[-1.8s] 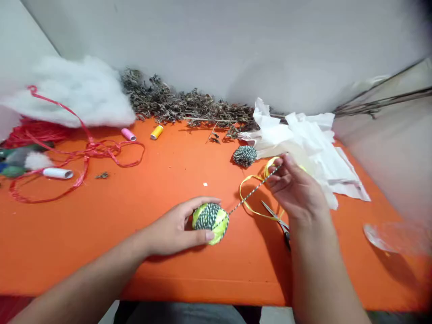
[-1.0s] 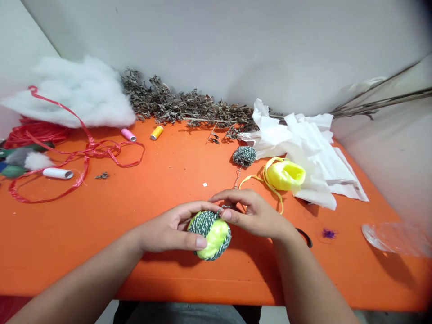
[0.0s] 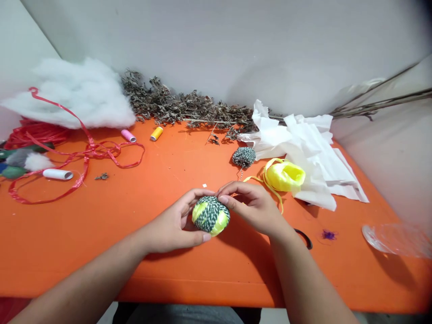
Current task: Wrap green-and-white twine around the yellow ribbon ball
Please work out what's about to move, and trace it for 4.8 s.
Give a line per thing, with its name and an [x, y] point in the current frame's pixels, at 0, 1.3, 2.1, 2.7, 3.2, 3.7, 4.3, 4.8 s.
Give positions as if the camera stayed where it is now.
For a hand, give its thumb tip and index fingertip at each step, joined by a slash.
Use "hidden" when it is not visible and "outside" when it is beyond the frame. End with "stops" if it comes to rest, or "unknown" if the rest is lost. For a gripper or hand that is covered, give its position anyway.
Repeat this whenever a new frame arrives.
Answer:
yellow ribbon ball wrapped in twine: [211, 216] [202, 219] [202, 205] [196, 196] [195, 195] [194, 193] stops
green-and-white twine strand: [218, 197] [215, 213] [217, 204] [210, 203] [210, 200] stops
left hand: [212, 238]/[214, 196] [211, 229]/[207, 201] [204, 214]/[207, 186] [199, 196]/[201, 185] [189, 188]/[195, 183] [197, 191]/[199, 184] [183, 179]/[197, 179] [184, 177]/[199, 179]
right hand: [219, 199]/[218, 201] [214, 214]/[217, 214] [216, 202]/[219, 205] [209, 201]/[211, 204] [211, 199]/[211, 202] stops

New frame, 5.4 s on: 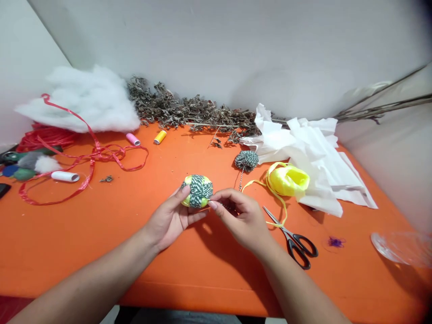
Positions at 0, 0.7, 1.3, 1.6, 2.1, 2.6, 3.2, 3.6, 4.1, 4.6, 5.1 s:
left hand: [191, 186]/[200, 184] [182, 181]/[197, 182] [180, 182]/[196, 181] [182, 181]/[200, 182] [200, 197]/[199, 184] [193, 190]/[195, 178] [196, 196]/[198, 186] [190, 192]/[197, 190] [189, 190]/[194, 186] [188, 190]/[195, 189] [186, 193]/[198, 190]

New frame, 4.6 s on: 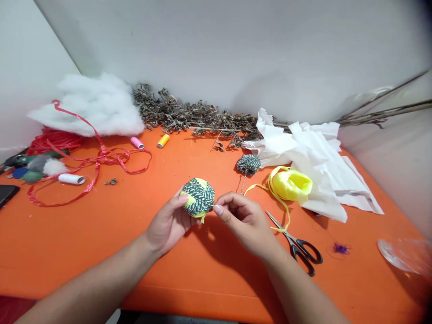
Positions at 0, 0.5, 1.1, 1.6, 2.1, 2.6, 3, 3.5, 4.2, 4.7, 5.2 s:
left hand: [191, 194]/[197, 193] [189, 197]/[201, 194] [196, 205]/[199, 201] [194, 204]/[203, 198] [189, 198]/[204, 197] [188, 190]/[200, 191] [208, 204]/[204, 191] [195, 192]/[202, 193] [192, 190]/[201, 191] [186, 185]/[195, 180] [195, 193]/[200, 186]

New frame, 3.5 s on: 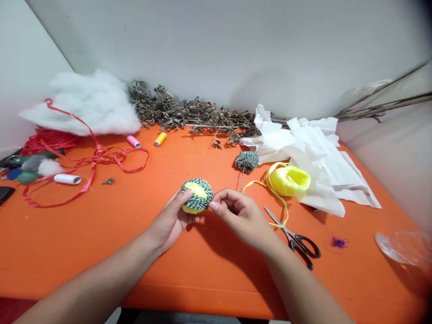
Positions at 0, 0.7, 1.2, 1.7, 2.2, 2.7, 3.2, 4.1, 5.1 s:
left hand: [192, 189]/[200, 190] [189, 187]/[199, 188] [183, 183]/[193, 177] [192, 190]/[198, 183] [190, 189]/[195, 181] [184, 187]/[201, 185] [199, 199]/[203, 188] [202, 203]/[202, 189] [197, 196]/[201, 193]
right hand: [209, 203]/[213, 208] [209, 205]/[213, 210] [208, 203]/[210, 210] [208, 204]/[208, 211] [213, 200]/[215, 208] [212, 204]/[217, 214] [209, 205]/[218, 213] [210, 208]/[214, 217] [210, 209]/[214, 218]

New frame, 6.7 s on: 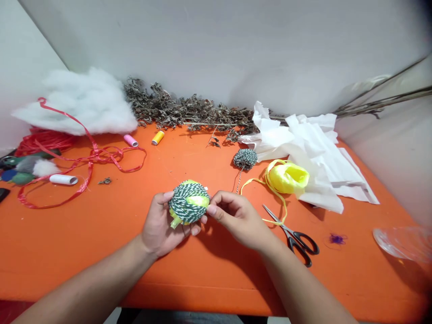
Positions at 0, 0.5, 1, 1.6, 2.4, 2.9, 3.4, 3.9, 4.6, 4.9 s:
yellow ribbon ball wrapped in twine: [190, 202] [195, 197] stops
left hand: [178, 191]/[199, 193] [185, 186]/[195, 181] [189, 189]/[200, 188] [193, 190]/[199, 185] [182, 183]/[197, 185] [180, 183]/[198, 188] [183, 180]/[199, 191] [186, 190]/[200, 191] [205, 204]/[198, 181] [193, 195]/[196, 182]

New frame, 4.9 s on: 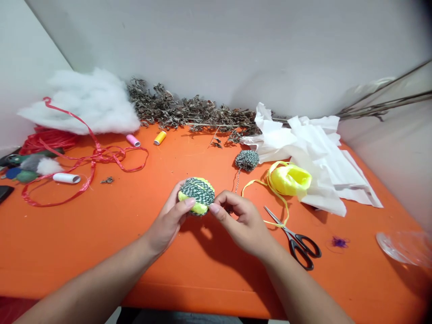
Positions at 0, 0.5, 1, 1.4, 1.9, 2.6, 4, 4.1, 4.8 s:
yellow ribbon ball wrapped in twine: [196, 196] [198, 198] [196, 197] [196, 197] [195, 200] [194, 200] [206, 206] stops
green-and-white twine strand: [210, 207] [208, 211] [205, 213] [206, 210] [207, 212] [214, 203] [220, 193] stops
left hand: [195, 195]/[198, 182] [190, 187]/[200, 186] [193, 192]/[200, 189] [189, 188]/[199, 189] [204, 203]/[205, 195] [199, 197]/[201, 193] [212, 210]/[207, 190] [212, 211]/[208, 192] [214, 216]/[208, 193]
right hand: [210, 205]/[216, 216] [208, 209]/[214, 220] [206, 215]/[209, 222] [207, 211]/[210, 218] [208, 213]/[212, 220] [215, 203]/[216, 209] [223, 194]/[221, 197] stops

